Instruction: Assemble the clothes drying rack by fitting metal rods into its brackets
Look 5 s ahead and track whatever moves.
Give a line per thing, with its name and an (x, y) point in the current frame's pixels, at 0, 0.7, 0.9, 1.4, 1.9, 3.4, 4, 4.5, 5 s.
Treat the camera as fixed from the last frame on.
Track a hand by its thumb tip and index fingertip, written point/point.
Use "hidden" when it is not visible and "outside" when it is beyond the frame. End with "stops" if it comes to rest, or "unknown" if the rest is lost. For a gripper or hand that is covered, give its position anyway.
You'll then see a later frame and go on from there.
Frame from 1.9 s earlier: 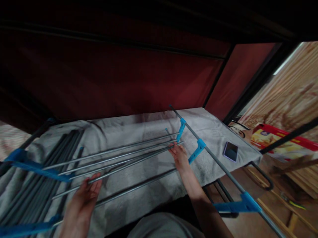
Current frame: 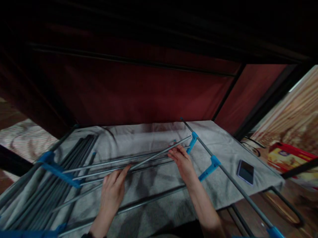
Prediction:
silver metal rod: (138, 165) (138, 172) (140, 173) (145, 174) (147, 175) (149, 171) (153, 170) (173, 152) (181, 135)
left hand: (122, 178)/(130, 166) (119, 185)/(127, 173) (115, 188)/(124, 177) (115, 187)/(123, 178) (115, 188)/(123, 182) unknown
right hand: (174, 151)/(175, 147) (183, 156)/(184, 155) (185, 157)/(188, 160) (189, 162)/(189, 161) (189, 163)/(189, 162) (190, 151)/(190, 149) (196, 146)/(194, 147) (183, 144)/(182, 141) (167, 151)/(166, 145)

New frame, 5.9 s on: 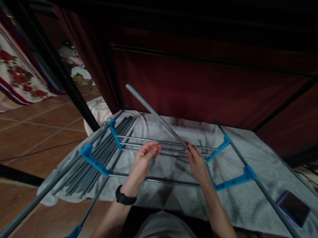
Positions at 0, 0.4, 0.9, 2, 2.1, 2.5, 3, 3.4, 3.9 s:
silver metal rod: (178, 138) (169, 150) (168, 154) (165, 161) (164, 161) (165, 162) (163, 163) stops
left hand: (158, 148)/(158, 144) (152, 146)/(150, 141) (143, 145)/(143, 147) (128, 155)/(128, 153) (127, 155)/(127, 153) (122, 154)/(124, 153) (122, 154)/(124, 154) (126, 154)/(128, 154) (131, 157)/(131, 155)
right hand: (187, 151)/(184, 143) (187, 160)/(181, 152) (194, 163)/(190, 156) unknown

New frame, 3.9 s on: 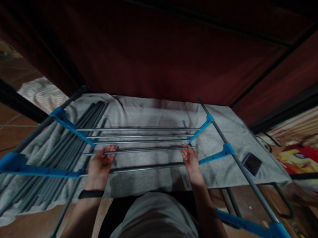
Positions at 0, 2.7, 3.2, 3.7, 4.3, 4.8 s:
silver metal rod: (144, 150) (149, 149) (148, 151) (149, 152) (154, 154) (153, 153)
left hand: (106, 151)/(104, 150) (98, 149)/(98, 148) (112, 149)/(111, 150) (128, 150)/(128, 151) (144, 156)/(146, 155) (135, 158)/(140, 154)

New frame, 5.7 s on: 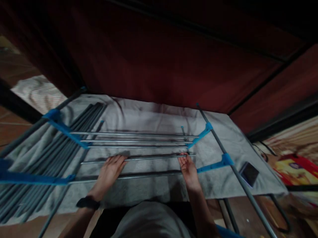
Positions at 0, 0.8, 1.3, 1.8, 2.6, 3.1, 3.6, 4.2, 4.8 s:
left hand: (126, 162)/(127, 160) (121, 162)/(122, 159) (122, 162)/(122, 159) (122, 162)/(123, 159) (118, 160)/(122, 158) (114, 160)/(118, 157) (113, 160)/(116, 156) (112, 160)/(114, 156) (109, 161)/(113, 156)

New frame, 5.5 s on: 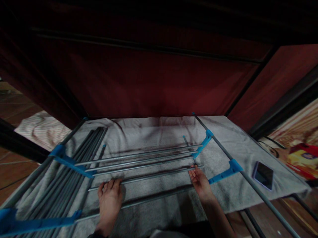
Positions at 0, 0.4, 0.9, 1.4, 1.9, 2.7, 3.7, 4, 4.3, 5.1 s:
silver metal rod: (150, 176) (151, 176) (152, 177) (154, 177) (155, 177) (155, 177) (149, 177) (144, 176) (146, 172) (146, 164)
left hand: (118, 187)/(122, 181) (122, 186)/(126, 181) (126, 187)/(131, 182) (129, 187)/(135, 180) (129, 186)/(134, 180) (129, 187)/(135, 180) (129, 186)/(131, 183) (121, 187)/(125, 182) (120, 189)/(124, 181) (124, 180)/(126, 172)
right hand: (195, 167)/(197, 169) (196, 167)/(199, 168) (196, 168)/(197, 169) (196, 168)/(197, 169) (195, 170)/(197, 170) (195, 168)/(197, 169) (196, 166)/(197, 168) (199, 162)/(200, 164) (200, 150)/(201, 148) (201, 140)/(202, 140)

